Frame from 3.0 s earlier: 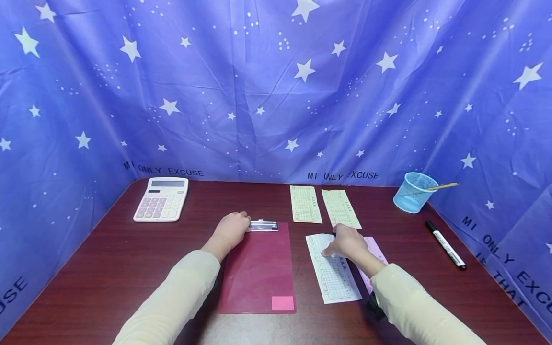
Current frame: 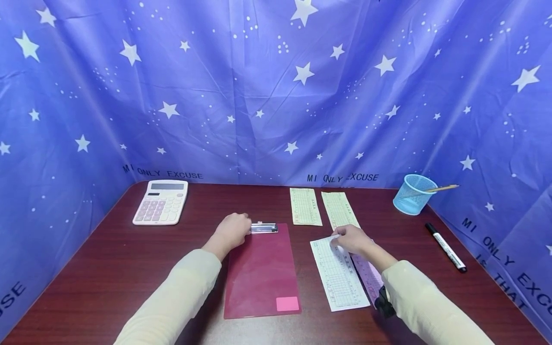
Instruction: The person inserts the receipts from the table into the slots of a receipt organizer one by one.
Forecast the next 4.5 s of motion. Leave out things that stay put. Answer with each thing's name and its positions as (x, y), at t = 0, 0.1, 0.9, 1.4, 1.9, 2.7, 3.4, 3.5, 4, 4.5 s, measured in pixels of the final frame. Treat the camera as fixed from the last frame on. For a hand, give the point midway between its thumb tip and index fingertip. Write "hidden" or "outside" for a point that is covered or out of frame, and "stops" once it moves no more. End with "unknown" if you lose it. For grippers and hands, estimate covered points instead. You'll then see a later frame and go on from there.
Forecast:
white receipt: (338, 273) (337, 273) (335, 276) (326, 264) (326, 246) (287, 245) (268, 249) stops
right hand: (336, 246) (336, 246) (343, 249) (341, 239) (344, 220) (316, 231) (298, 239) stops

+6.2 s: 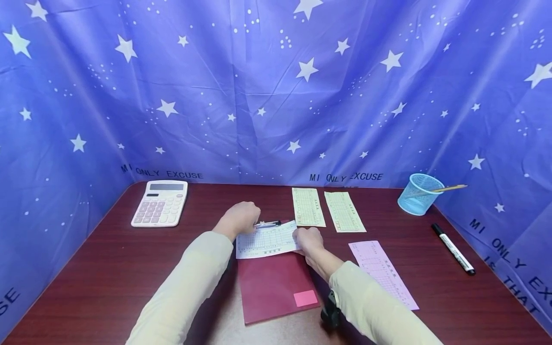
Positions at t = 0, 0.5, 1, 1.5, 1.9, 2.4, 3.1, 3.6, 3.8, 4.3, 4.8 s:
right hand: (301, 239) (298, 234) (297, 234) (298, 234) (298, 234) (297, 234) (292, 238) (292, 238) (292, 238) (303, 238) (355, 230)

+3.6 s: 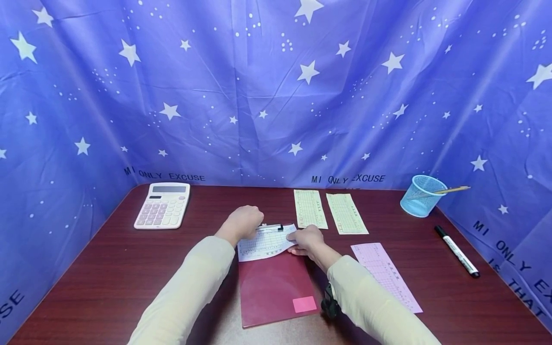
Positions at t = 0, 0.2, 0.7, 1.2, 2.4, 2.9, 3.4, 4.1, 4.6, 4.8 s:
pink receipt: (385, 275) (385, 275) (385, 275) (385, 275) (388, 278) (387, 277) (379, 272) (373, 274) (358, 250) (345, 239)
right hand: (294, 240) (294, 240) (305, 240) (357, 232) (383, 251) (384, 252) (383, 253) (386, 251) (377, 235) (365, 227)

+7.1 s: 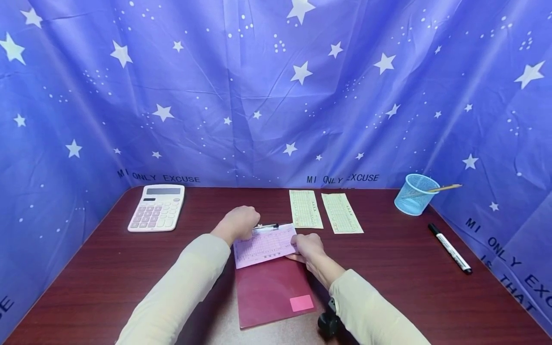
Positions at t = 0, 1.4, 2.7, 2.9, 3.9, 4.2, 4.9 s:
right hand: (297, 244) (295, 237) (330, 234) (350, 230) (361, 228) stops

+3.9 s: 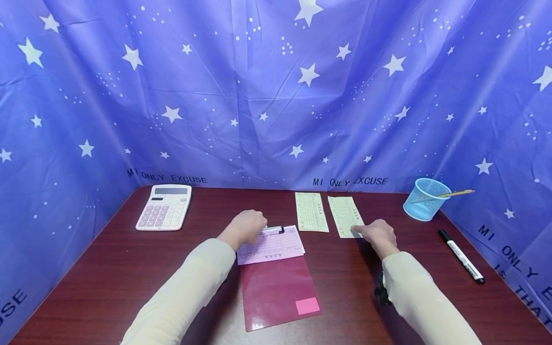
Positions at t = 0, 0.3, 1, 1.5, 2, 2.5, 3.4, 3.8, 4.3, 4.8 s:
pale yellow receipt: (347, 217) (346, 217) (346, 215) (347, 215) (347, 216) (350, 212) (350, 204) (325, 210) (295, 241) (288, 257)
right hand: (368, 233) (363, 236) (367, 234) (366, 236) (367, 235) (372, 226) (378, 204) (351, 207) (319, 230) (312, 245)

